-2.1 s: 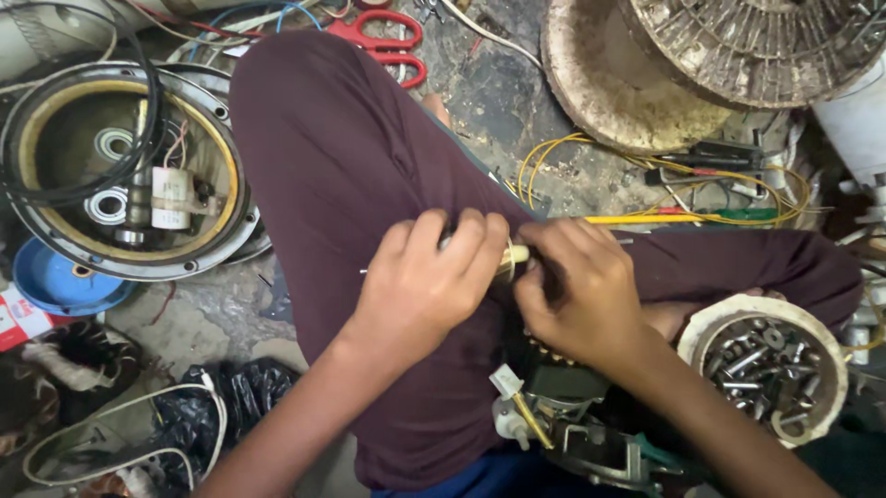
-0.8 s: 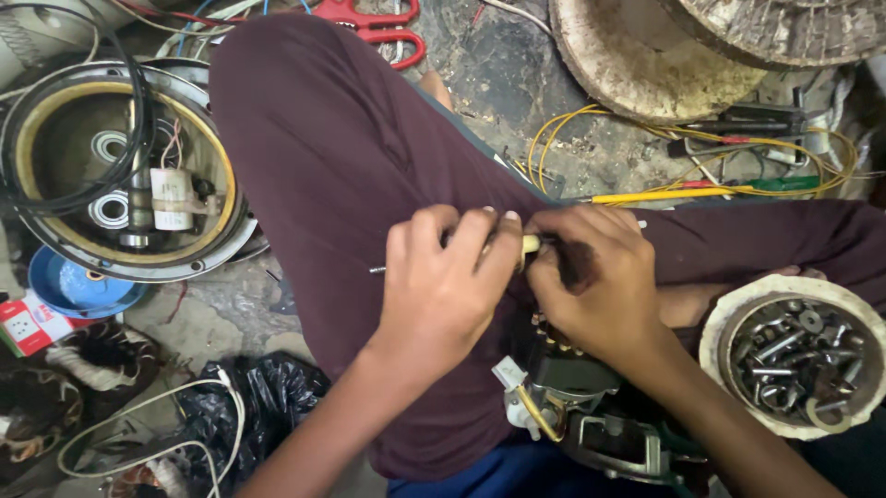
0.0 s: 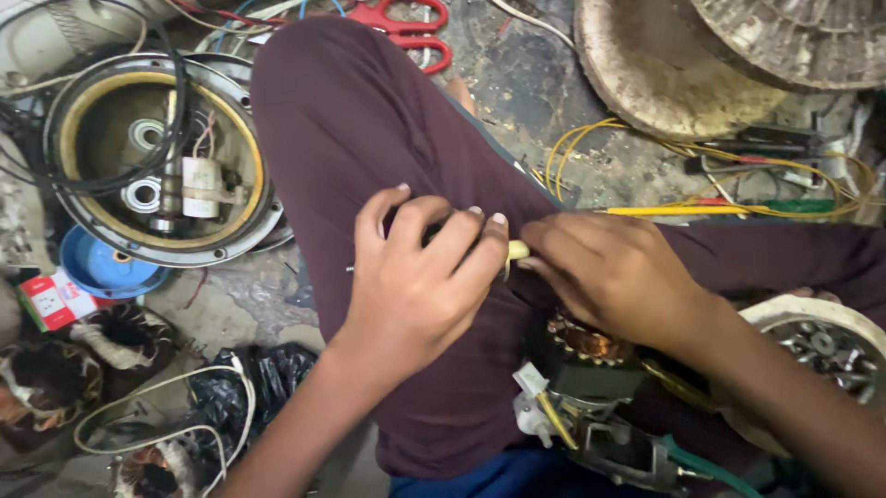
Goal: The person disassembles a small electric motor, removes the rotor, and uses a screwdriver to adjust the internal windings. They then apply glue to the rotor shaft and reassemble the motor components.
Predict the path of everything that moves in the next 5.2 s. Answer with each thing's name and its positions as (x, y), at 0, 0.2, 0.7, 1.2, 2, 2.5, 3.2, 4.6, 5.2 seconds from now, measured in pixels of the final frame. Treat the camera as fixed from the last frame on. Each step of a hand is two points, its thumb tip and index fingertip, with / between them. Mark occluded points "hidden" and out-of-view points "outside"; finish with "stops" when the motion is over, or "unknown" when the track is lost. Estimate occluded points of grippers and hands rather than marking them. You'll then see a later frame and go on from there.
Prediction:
motor rotor with steel shaft: (501, 253) (494, 248) (495, 241) (500, 249) (516, 241) (512, 238) (516, 238) (516, 237) (510, 230)
yellow tester screwdriver: (678, 386) (678, 386) (678, 386) (678, 386) (727, 333) (622, 296) (621, 302) (610, 302) (583, 283)
left hand: (487, 262)/(499, 222) (482, 256)/(490, 225) (471, 244)/(496, 210) (494, 282)/(476, 238) (563, 252)/(557, 237) (557, 242)/(547, 232) (558, 240)/(545, 232) (553, 231)/(535, 230) (551, 220)/(539, 229)
right hand: (531, 270)/(528, 237) (530, 257)/(522, 228) (537, 263)/(522, 226) (549, 264)/(550, 215) (716, 362)/(732, 319) (613, 319)/(619, 260) (612, 318)/(612, 263) (606, 317)/(604, 264) (573, 297)/(582, 252)

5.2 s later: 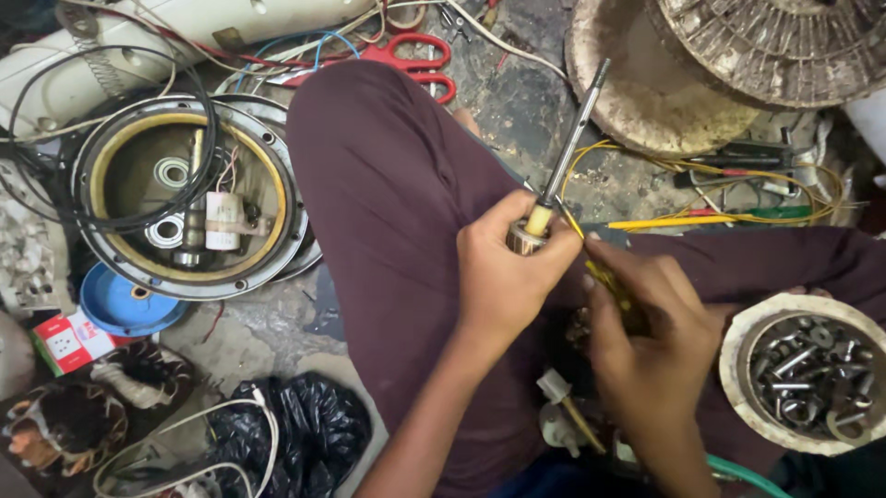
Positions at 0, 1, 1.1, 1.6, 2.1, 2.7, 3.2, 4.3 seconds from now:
motor rotor with steel shaft: (530, 234) (556, 245) (552, 244) (561, 243) (560, 243) (559, 239) (557, 241) (551, 238)
yellow tester screwdriver: (601, 274) (605, 293) (591, 291) (582, 281) (591, 293) (614, 297) (623, 297) (596, 285)
left hand: (566, 222)/(556, 231) (579, 227)/(554, 231) (581, 230)/(557, 231) (583, 239)/(559, 230) (578, 236)/(561, 228) (589, 230)/(562, 229) (588, 232)/(560, 231) (583, 236)/(554, 227)
right hand: (592, 287)/(598, 246) (593, 319)/(604, 284) (587, 321)/(596, 275) (571, 317)/(581, 280) (584, 310)/(595, 274) (600, 316)/(608, 278) (608, 310)/(612, 268) (583, 290)/(581, 281)

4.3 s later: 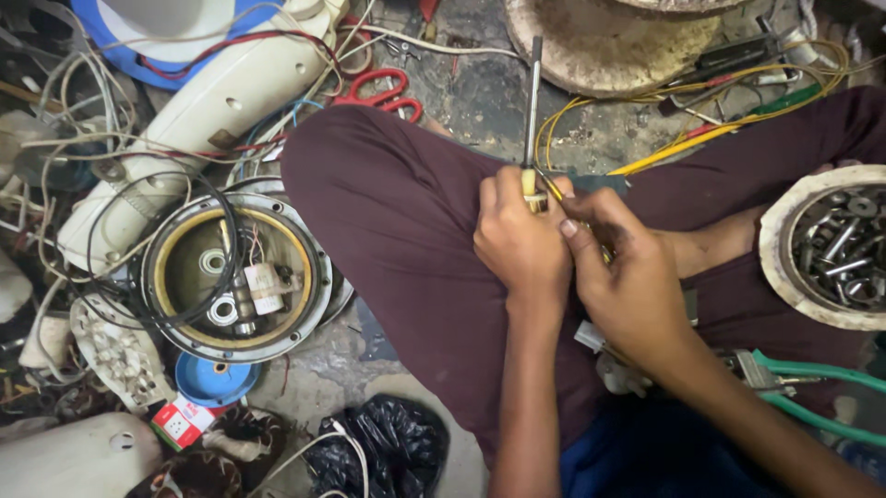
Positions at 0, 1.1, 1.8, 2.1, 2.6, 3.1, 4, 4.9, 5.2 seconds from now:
motor rotor with steel shaft: (532, 195) (693, 193) (689, 181) (682, 173) (678, 178) (633, 202) (543, 198) (538, 200) (545, 204)
yellow tester screwdriver: (579, 219) (634, 104) (634, 104) (634, 104) (634, 104) (634, 104) (604, 117) (646, 205) (643, 206)
left hand: (558, 183)/(530, 185) (701, 203)/(709, 78) (691, 192)/(694, 78) (677, 190)/(680, 82) (675, 187)/(676, 89) (651, 205)/(624, 134) (563, 180)/(554, 169) (581, 195)/(551, 182) (578, 204)/(561, 192)
right hand: (566, 227)/(563, 221) (716, 211)/(715, 179) (718, 197)/(675, 158) (703, 195)/(670, 165) (707, 186)/(674, 148) (692, 181)/(678, 156) (617, 141)/(616, 123) (660, 247)/(633, 199) (640, 236)/(614, 200)

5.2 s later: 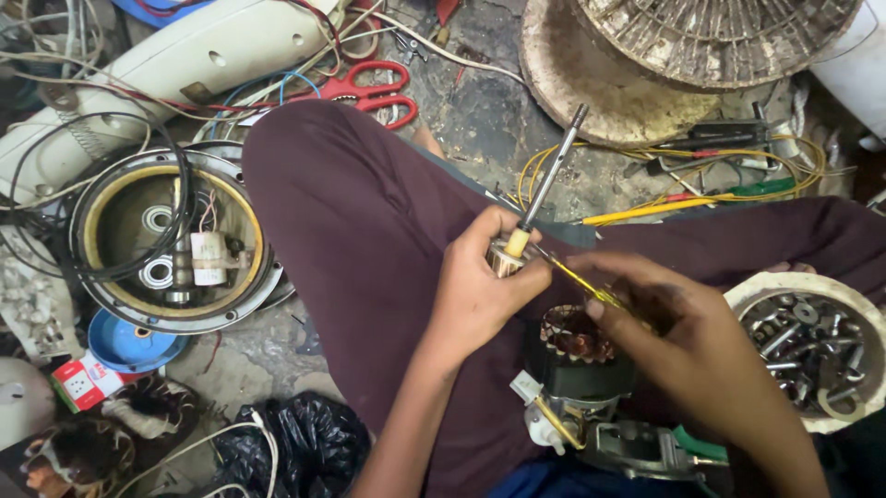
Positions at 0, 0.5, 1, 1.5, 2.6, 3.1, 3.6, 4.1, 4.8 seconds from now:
motor rotor with steel shaft: (509, 256) (510, 261) (513, 259) (523, 243) (524, 247) (527, 286) (578, 304) (575, 326) (497, 326)
yellow tester screwdriver: (604, 296) (607, 295) (600, 292) (605, 271) (576, 263) (626, 233) (600, 169) stops
left hand: (543, 264)/(528, 247) (547, 266)/(526, 254) (545, 257)/(513, 238) (552, 241)/(513, 241) (544, 254)/(511, 239) (560, 289)/(526, 236) (599, 331)/(609, 212) (591, 353)/(595, 276) (517, 354)/(507, 283)
right hand: (596, 316)/(579, 270) (604, 321)/(580, 265) (587, 318)/(576, 265) (590, 296)/(581, 245) (556, 288)/(553, 269) (615, 261)/(620, 233) (590, 308)/(587, 275) (605, 332)/(611, 305) (599, 335)/(548, 273)

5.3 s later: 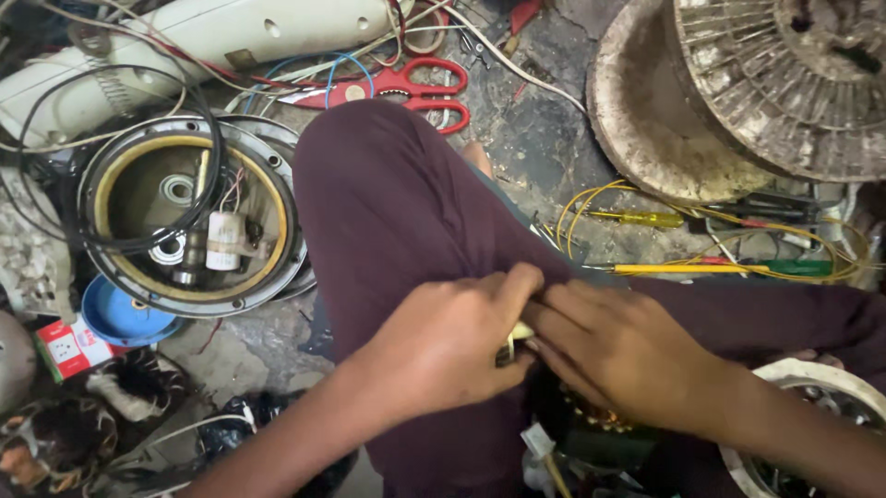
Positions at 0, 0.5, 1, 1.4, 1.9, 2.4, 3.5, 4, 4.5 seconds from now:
motor rotor with steel shaft: (512, 339) (541, 339) (480, 271) (540, 290) (573, 316) (581, 281) (598, 293) stops
left hand: (528, 361)/(519, 295) (544, 363)/(548, 315) (499, 275)/(501, 261) (539, 263)/(551, 259) (585, 293)/(597, 291) (596, 297)/(604, 286) (630, 327)/(624, 283) stops
right hand: (546, 353)/(537, 319) (575, 358)/(575, 323) outside outside (831, 458)/(831, 473) outside (841, 259)/(861, 245) (840, 255)/(855, 236) (837, 258)/(853, 238)

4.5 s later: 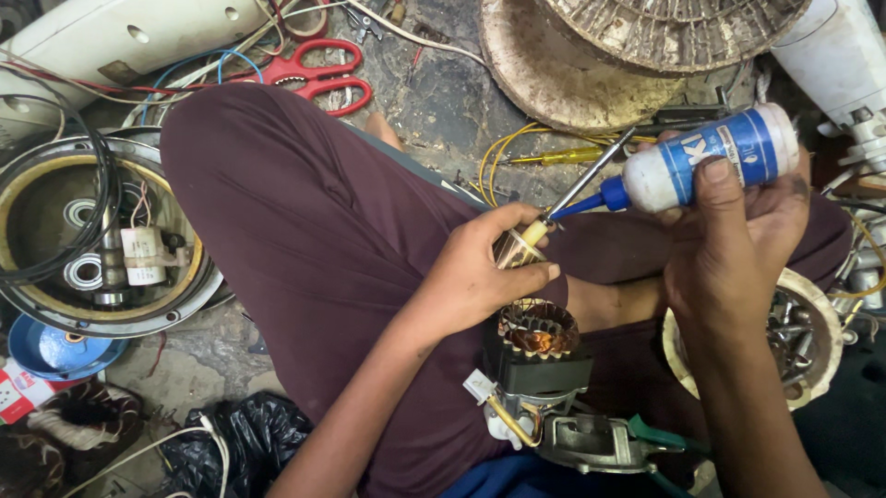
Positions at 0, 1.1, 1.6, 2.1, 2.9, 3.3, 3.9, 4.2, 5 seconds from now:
motor rotor with steel shaft: (521, 248) (527, 257) (524, 263) (529, 277) (537, 283) (533, 276) (535, 277) (510, 270) (462, 278)
white and blue glue bottle: (706, 160) (773, 162) (608, 199) (540, 181) stops
left hand: (555, 274)/(545, 231) (559, 284)/(554, 237) (566, 295)/(563, 255) (566, 305)/(557, 259) (574, 321)/(546, 238) (570, 312)/(542, 231) (556, 310)/(541, 229) (515, 289)/(525, 223) (434, 317)/(450, 198)
right hand: (718, 161)/(737, 140) (826, 145)/(776, 144) (633, 212)/(630, 180) (608, 250)/(607, 199) (584, 285)/(632, 229) (578, 281)/(616, 212) (579, 272)/(636, 227) (586, 295)/(634, 200) (497, 300)/(481, 249)

